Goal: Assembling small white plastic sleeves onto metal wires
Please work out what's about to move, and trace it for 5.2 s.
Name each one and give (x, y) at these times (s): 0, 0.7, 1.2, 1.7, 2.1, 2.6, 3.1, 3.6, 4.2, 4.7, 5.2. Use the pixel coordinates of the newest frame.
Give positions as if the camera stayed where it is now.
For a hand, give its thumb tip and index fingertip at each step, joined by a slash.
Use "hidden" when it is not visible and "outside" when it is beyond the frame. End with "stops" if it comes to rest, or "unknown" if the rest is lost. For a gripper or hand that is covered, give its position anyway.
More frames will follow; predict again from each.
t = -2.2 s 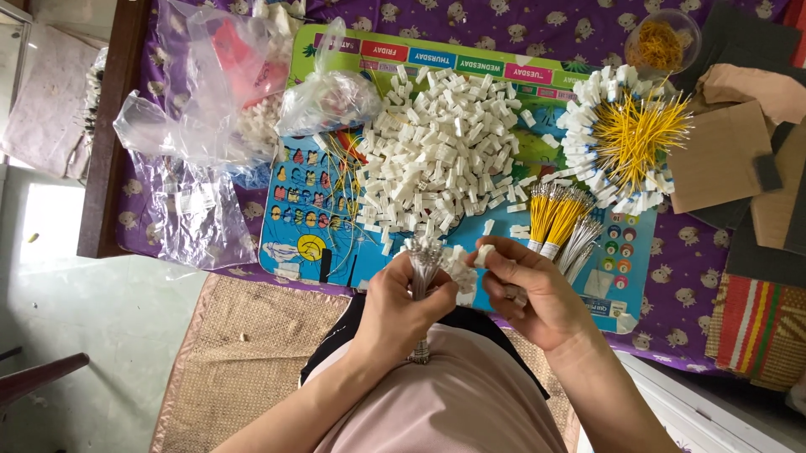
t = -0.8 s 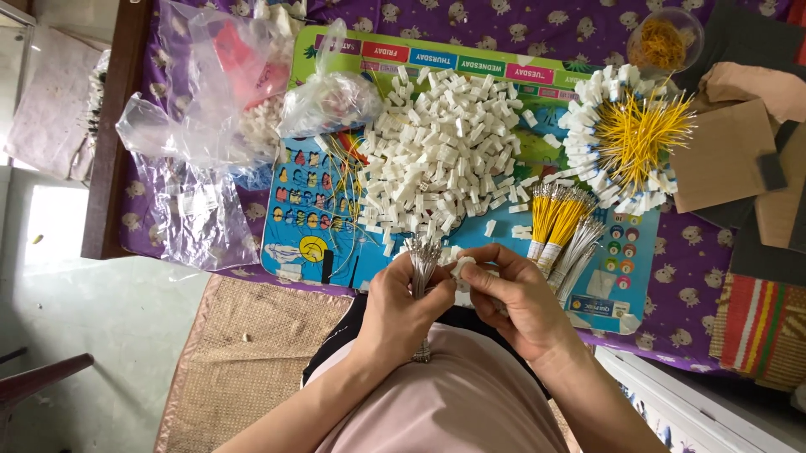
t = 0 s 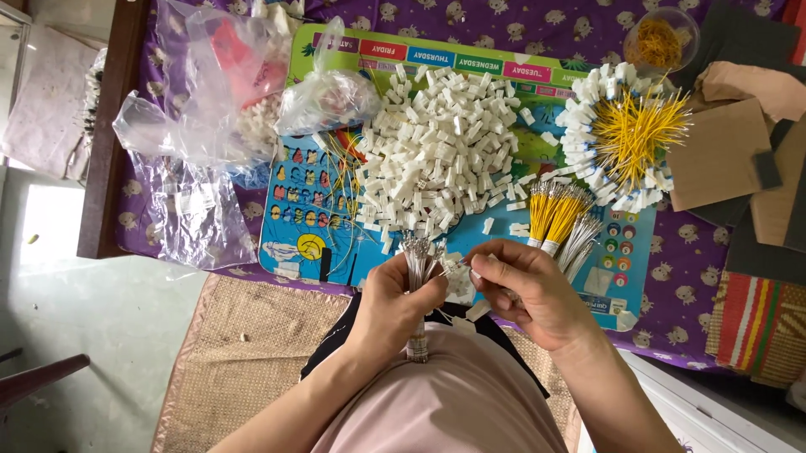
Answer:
small white plastic sleeve: hidden hidden hidden (506, 267) (481, 242) (477, 244) (470, 253) (459, 260) hidden hidden hidden
small white plastic sleeve: hidden hidden hidden hidden hidden hidden hidden hidden (510, 244) (448, 255) (453, 254)
left hand: (441, 285)/(436, 293) (445, 278)/(436, 292) (458, 283)/(450, 299) (440, 272)/(434, 274) (439, 273)/(433, 277) (445, 278)/(430, 289) (440, 277)/(432, 288) (443, 277)/(429, 288) (440, 256)/(439, 266) (436, 269)/(430, 277) (447, 267)/(435, 281)
right hand: (478, 259)/(470, 259) (464, 266)/(456, 264) (467, 269)/(460, 269) (518, 229)/(490, 231) (496, 243)/(485, 243) (481, 244)/(469, 228) (474, 251)/(466, 238) (464, 260)/(459, 247) (503, 243)/(495, 231) (465, 262)/(455, 253) (463, 256)/(456, 247)

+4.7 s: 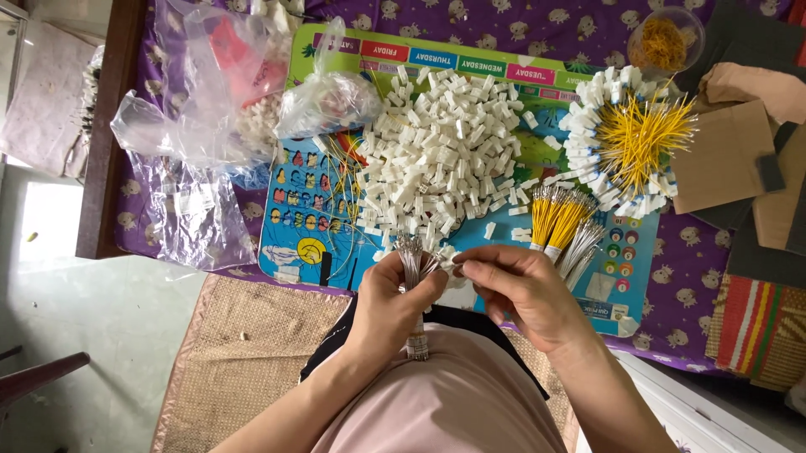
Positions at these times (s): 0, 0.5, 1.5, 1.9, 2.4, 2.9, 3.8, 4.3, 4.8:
small white plastic sleeve: (451, 263) (457, 262) (479, 257) (453, 265) hidden hidden hidden hidden hidden
left hand: (439, 277)/(432, 285) (450, 275)/(438, 289) (447, 279)/(428, 304) (446, 279)/(423, 305) (449, 266)/(446, 273) (443, 280)/(436, 291) (448, 286)/(437, 297) (444, 282)/(432, 299) (444, 278)/(426, 296)
right hand: (468, 271)/(459, 261) (467, 264)/(460, 255) (486, 255)/(478, 247) (466, 264)/(466, 253) (476, 262)/(472, 255) (490, 256)/(482, 247) (482, 263)/(468, 238) (484, 254)/(482, 253) (472, 253)/(472, 256)

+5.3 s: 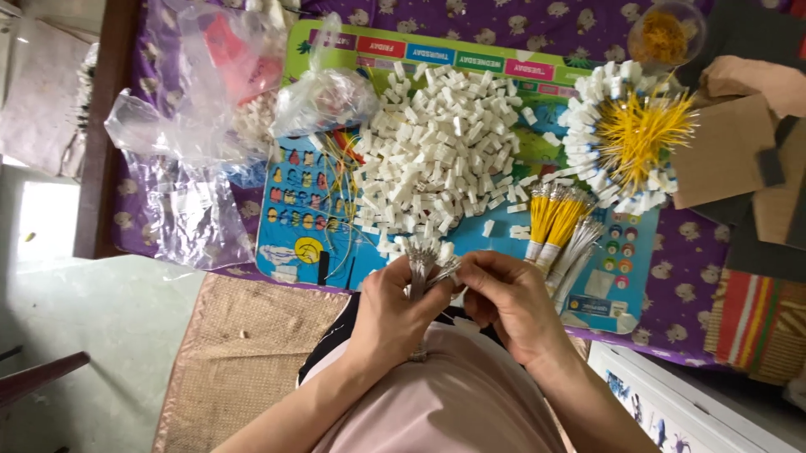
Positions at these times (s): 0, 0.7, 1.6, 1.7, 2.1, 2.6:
small white plastic sleeve: hidden (514, 267) (462, 266) (463, 268) (473, 270) (461, 268)
left hand: (452, 286)/(429, 302) (448, 275)/(445, 292) (447, 283)/(434, 293) (448, 284)/(430, 299) (453, 291)/(431, 306) (457, 289)/(435, 307)
right hand: (462, 266)/(459, 270) (510, 254)/(500, 222) (477, 269)/(463, 257) (479, 266)/(462, 260) (485, 257)/(467, 262) (466, 272)/(453, 279)

